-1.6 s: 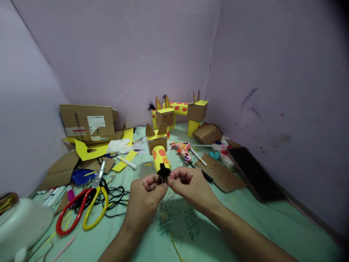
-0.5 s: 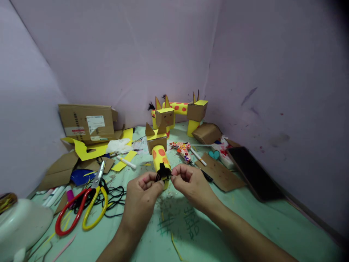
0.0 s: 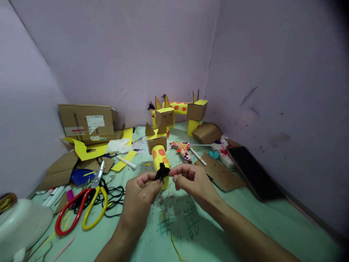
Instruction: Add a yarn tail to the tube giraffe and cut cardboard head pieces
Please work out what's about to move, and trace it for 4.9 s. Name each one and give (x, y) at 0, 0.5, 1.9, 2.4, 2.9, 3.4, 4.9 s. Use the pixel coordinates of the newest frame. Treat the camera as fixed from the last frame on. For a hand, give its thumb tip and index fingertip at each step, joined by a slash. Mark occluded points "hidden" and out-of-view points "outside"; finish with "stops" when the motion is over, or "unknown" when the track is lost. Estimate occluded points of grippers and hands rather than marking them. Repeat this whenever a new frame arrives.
right hand: (172, 178)/(170, 177) (168, 185)/(170, 185) (174, 171)/(171, 174) (167, 185)/(170, 185) (167, 184)/(170, 186) (165, 185)/(169, 185) (169, 183)/(171, 183)

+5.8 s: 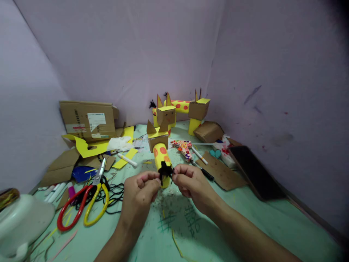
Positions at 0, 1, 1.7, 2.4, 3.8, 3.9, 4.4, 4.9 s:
left hand: (162, 179)/(162, 183) (169, 179)/(167, 184) (165, 178)/(163, 184) (166, 178)/(166, 181) (164, 173)/(171, 168) (165, 175)/(173, 174) (152, 174)/(153, 176) (162, 180)/(161, 182)
right hand: (173, 178)/(175, 178) (168, 177)/(168, 180) (174, 165)/(174, 181) (177, 168)/(176, 176) (173, 171)/(165, 160) (174, 171)/(165, 160) (184, 163)/(177, 172) (168, 178)/(163, 182)

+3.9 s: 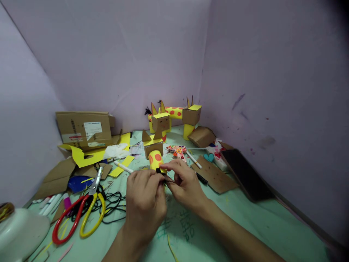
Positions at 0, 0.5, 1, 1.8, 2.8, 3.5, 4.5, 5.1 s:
left hand: (159, 182)/(166, 181) (146, 181)/(148, 184) (156, 187)/(155, 189) (159, 188)/(156, 192) (157, 187)/(159, 193) (156, 186)/(156, 195) (157, 187)/(156, 195) (158, 190)/(157, 198)
right hand: (168, 178)/(159, 167) (177, 169)/(171, 179) (162, 185)/(158, 189) (160, 189)/(161, 189) stops

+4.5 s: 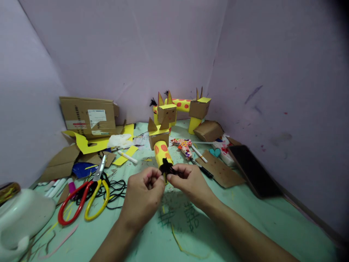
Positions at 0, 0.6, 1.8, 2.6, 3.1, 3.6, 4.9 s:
left hand: (164, 177)/(163, 184) (165, 179)/(164, 187) (158, 175)/(157, 180) (158, 179)/(155, 186) (159, 175)/(160, 179) (166, 178)/(164, 177) (162, 176)/(163, 180)
right hand: (167, 177)/(167, 177) (167, 177)/(167, 178) (170, 173)/(170, 173) (178, 169)/(182, 178) (169, 171)/(170, 177) (167, 181)/(174, 187) (166, 177)/(169, 179)

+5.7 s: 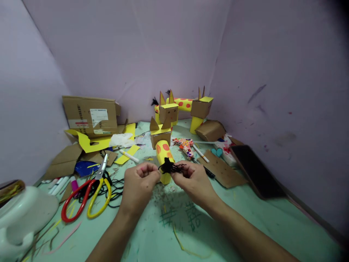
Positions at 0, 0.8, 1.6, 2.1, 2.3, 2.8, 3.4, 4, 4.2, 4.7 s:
left hand: (159, 173)/(158, 177) (163, 175)/(163, 177) (169, 176)/(167, 178) (169, 177)/(166, 179) (167, 176)/(165, 179) (159, 173)/(157, 173) (163, 177)/(162, 182) (167, 180)/(167, 186) (166, 178)/(164, 184) (166, 179)/(167, 182)
right hand: (172, 175)/(172, 176) (172, 177)/(171, 177) (170, 177)/(170, 178) (171, 177)/(172, 180) (172, 177)/(172, 177) (183, 168)/(184, 171) (174, 176)/(168, 177) (168, 178)/(167, 180) stops

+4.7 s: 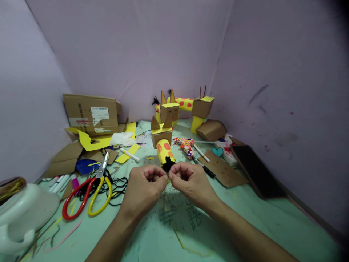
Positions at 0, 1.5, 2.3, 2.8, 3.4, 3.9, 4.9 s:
left hand: (167, 178)/(168, 181) (162, 174)/(162, 177) (167, 177)/(167, 181) (162, 175)/(162, 177) (164, 173)/(163, 176) (168, 175)/(166, 179) (157, 169)/(155, 173)
right hand: (171, 178)/(170, 179) (172, 176)/(171, 177) (169, 176)/(168, 178) (168, 175)/(166, 172) (171, 174)/(170, 175) (170, 176)/(170, 179) (178, 168)/(179, 170)

